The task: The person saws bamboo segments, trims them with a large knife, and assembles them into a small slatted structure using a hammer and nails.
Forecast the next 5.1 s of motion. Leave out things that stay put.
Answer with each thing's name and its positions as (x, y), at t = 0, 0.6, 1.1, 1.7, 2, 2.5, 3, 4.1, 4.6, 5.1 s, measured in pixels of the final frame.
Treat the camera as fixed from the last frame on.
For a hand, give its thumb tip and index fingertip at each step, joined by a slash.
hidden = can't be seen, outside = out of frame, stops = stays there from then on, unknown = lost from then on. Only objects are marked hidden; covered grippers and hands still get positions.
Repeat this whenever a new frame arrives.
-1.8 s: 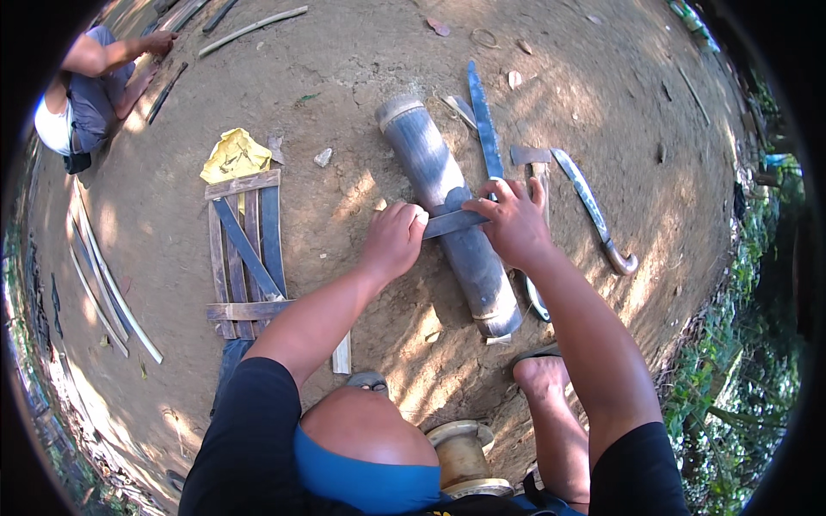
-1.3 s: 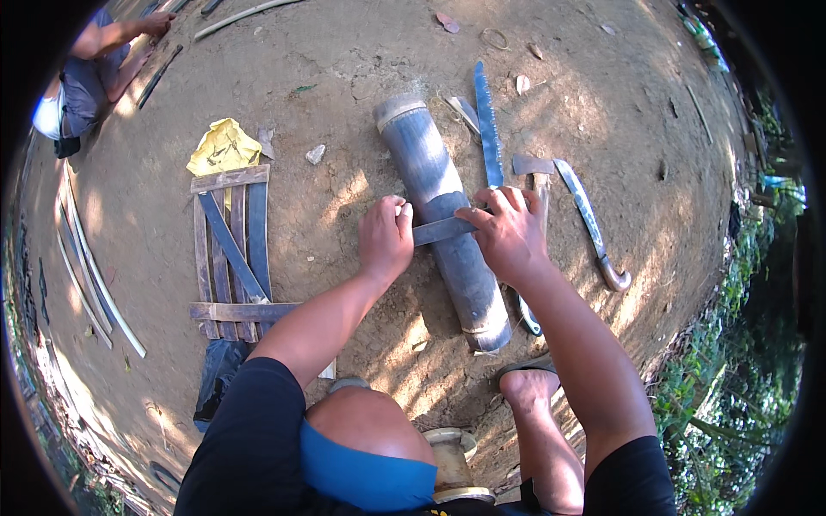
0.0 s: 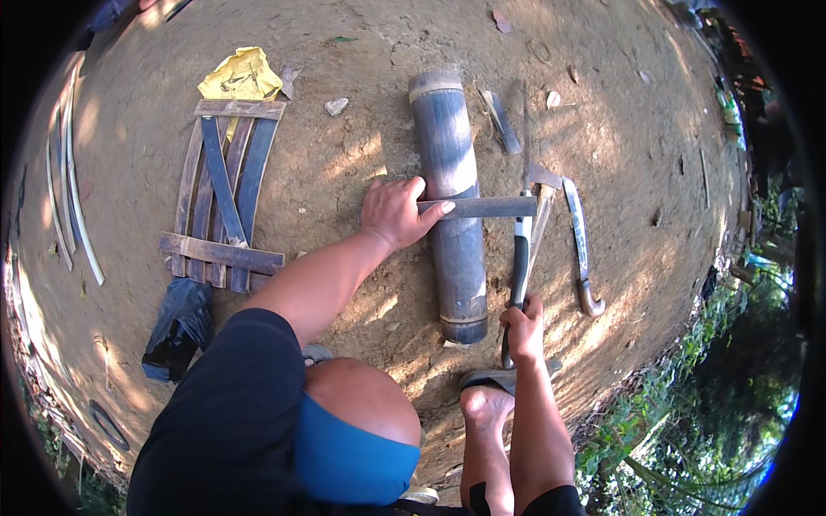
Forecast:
flat bamboo slat: (452, 209) (454, 207) (443, 142) (440, 137) (441, 138) (437, 141) (439, 143) (437, 144) (438, 143) (439, 135)
pruning saw with white and black handle: (523, 226) (516, 250) (524, 244) (492, 236) (489, 255) (483, 253) (479, 249) (466, 238) (470, 256) (543, 245)
left hand: (451, 207)/(416, 197) (451, 204)/(418, 192) (453, 141)/(412, 120) (449, 138)/(405, 122) (449, 143)/(407, 124) (447, 148)/(403, 134) (444, 145)/(402, 136) (418, 125)/(402, 138) (416, 125)/(402, 138) (419, 123)/(397, 128)
right hand: (510, 314)/(515, 297) (494, 339)/(500, 336) (491, 332)/(496, 330) (489, 317)/(496, 310) (491, 334)/(498, 323) (493, 319)/(500, 312) (491, 316)/(498, 310) (487, 311)/(494, 304) (488, 326)/(494, 319) (504, 330)/(509, 326)

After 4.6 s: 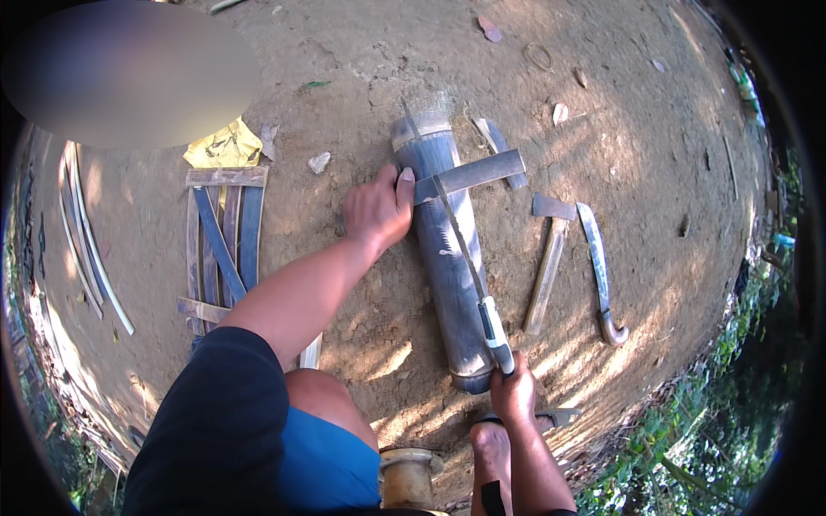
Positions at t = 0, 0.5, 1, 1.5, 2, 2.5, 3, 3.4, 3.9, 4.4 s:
flat bamboo slat: (431, 188) (432, 179) (457, 236) (452, 241) (470, 234) (468, 233) (451, 184) (444, 181) (450, 185) (449, 189)
pruning saw with white and black handle: (483, 294) (558, 287) (543, 319) (498, 330) (541, 327) (534, 295) (523, 248) (497, 252) (493, 248) (486, 254)
left hand: (405, 173)/(393, 186) (407, 170)/(387, 175) (433, 224)/(405, 206) (433, 226)/(409, 211) (458, 227)/(425, 206) (480, 233)/(476, 216) (450, 189)/(459, 171) (456, 194)/(450, 168) (477, 183)/(449, 178) (474, 188)/(447, 182)
right hand: (499, 370)/(506, 362) (512, 379)/(518, 373) (490, 408)/(497, 401) (470, 413)/(477, 411) (478, 408)/(486, 401) (491, 389)/(498, 377) (495, 350)/(502, 343) (491, 342)/(489, 341) (495, 336)/(489, 336) (494, 335)/(492, 334)

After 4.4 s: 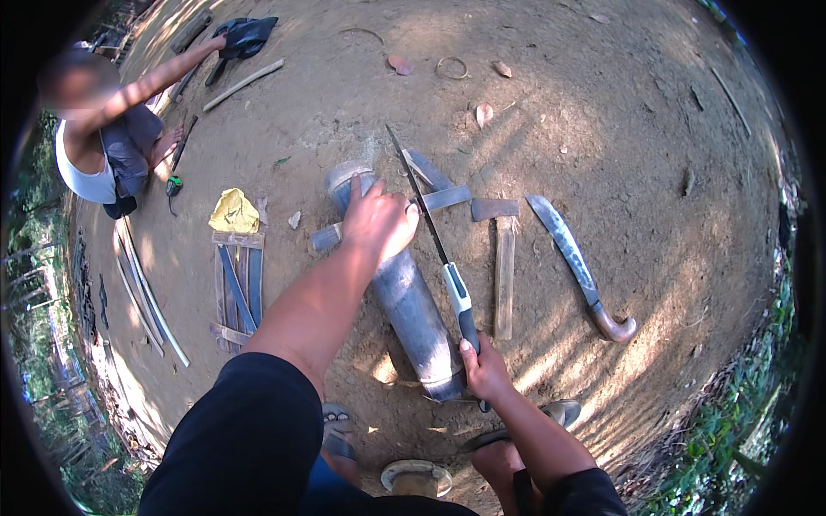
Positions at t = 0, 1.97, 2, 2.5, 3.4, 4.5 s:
pruning saw with white and black handle: (448, 266) (441, 260) (447, 274) (434, 236) (449, 271) (448, 269)
right hand: (463, 342)/(470, 342) (460, 338)/(466, 340) (461, 341)/(466, 342) (453, 316)/(459, 322) (463, 340)/(471, 345) (462, 342)/(471, 346)

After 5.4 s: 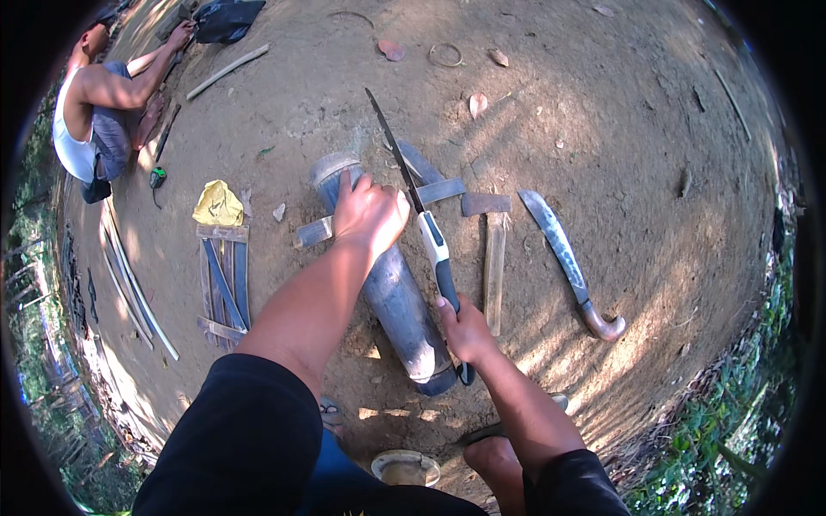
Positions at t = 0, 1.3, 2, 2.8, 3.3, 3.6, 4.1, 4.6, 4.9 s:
pruning saw with white and black handle: (425, 217) (462, 286) (467, 306) (450, 244) (443, 246) (436, 221) (474, 309) (434, 215) (453, 263)
right hand: (442, 308)/(451, 314) (470, 359)/(475, 362) (476, 376)/(481, 376) (457, 327)/(465, 335) (454, 334)/(462, 341) (448, 315)/(456, 325) (471, 370)/(479, 368) (445, 298)/(454, 311) (460, 338)/(469, 345)

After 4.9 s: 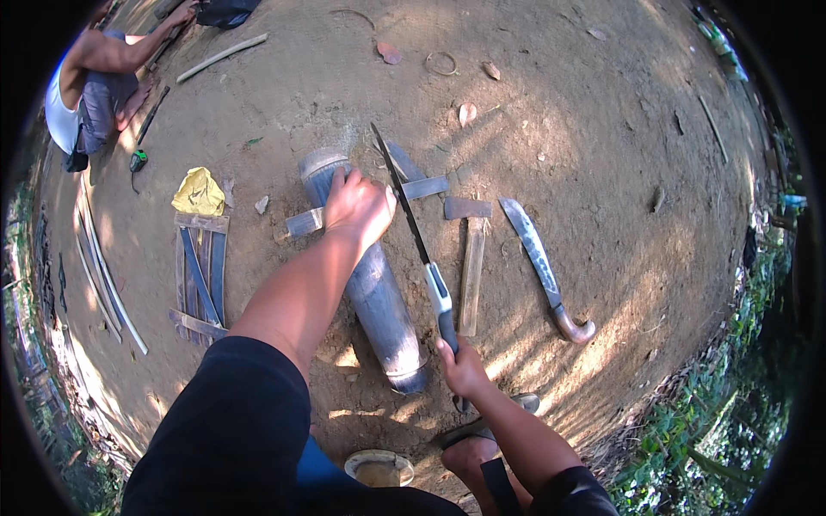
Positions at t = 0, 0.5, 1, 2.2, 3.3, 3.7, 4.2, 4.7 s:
flat bamboo slat: (365, 204) (369, 203) (361, 204) (365, 200) (356, 233) (153, 448) outside (210, 515)
pruning saw with white and black handle: (430, 266) (411, 209) (438, 300) (427, 265) (447, 285) (438, 307) stops
left hand: (385, 196)/(372, 200) (387, 194)/(373, 199) (378, 193)/(366, 201) (383, 189)/(371, 200) (337, 252)/(330, 240) (204, 475)/(171, 451) outside outside
right hand: (436, 338)/(444, 346) (419, 292)/(427, 303) (440, 353)/(447, 359) (434, 341)/(444, 346) (453, 352)/(480, 341) outside/(267, 501) outside outside

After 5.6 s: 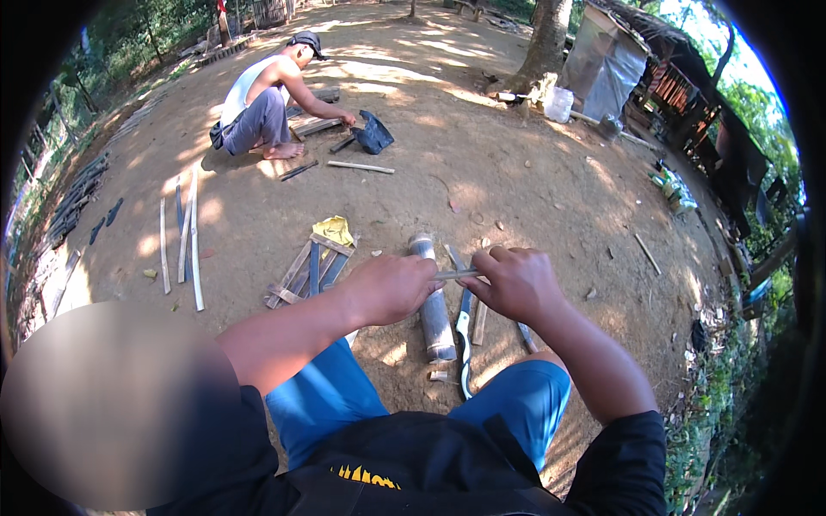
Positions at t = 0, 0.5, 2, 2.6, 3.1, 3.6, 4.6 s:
flat bamboo slat: (400, 279) (410, 274) (453, 316) (461, 285) (467, 278) (498, 279) (494, 317)
machete with curved wooden handle: (527, 335) (527, 335) (527, 335) (522, 325) (513, 332) (542, 255) (437, 346)
short bamboo offcut: hidden (477, 270) (576, 351) (555, 403) (555, 403) (555, 403) hidden
left hand: (437, 286)/(419, 280) (449, 274)/(426, 276) (473, 318)/(467, 328) (472, 268)/(472, 280) (481, 284)/(472, 287) (512, 286)/(502, 278) (502, 335)/(502, 307)
right hand: (461, 280)/(487, 272) (466, 270)/(490, 271) (573, 357)/(576, 350) (550, 358)/(552, 348) (520, 354)/(528, 347) (547, 305)/(557, 306) (533, 363)/(541, 342)

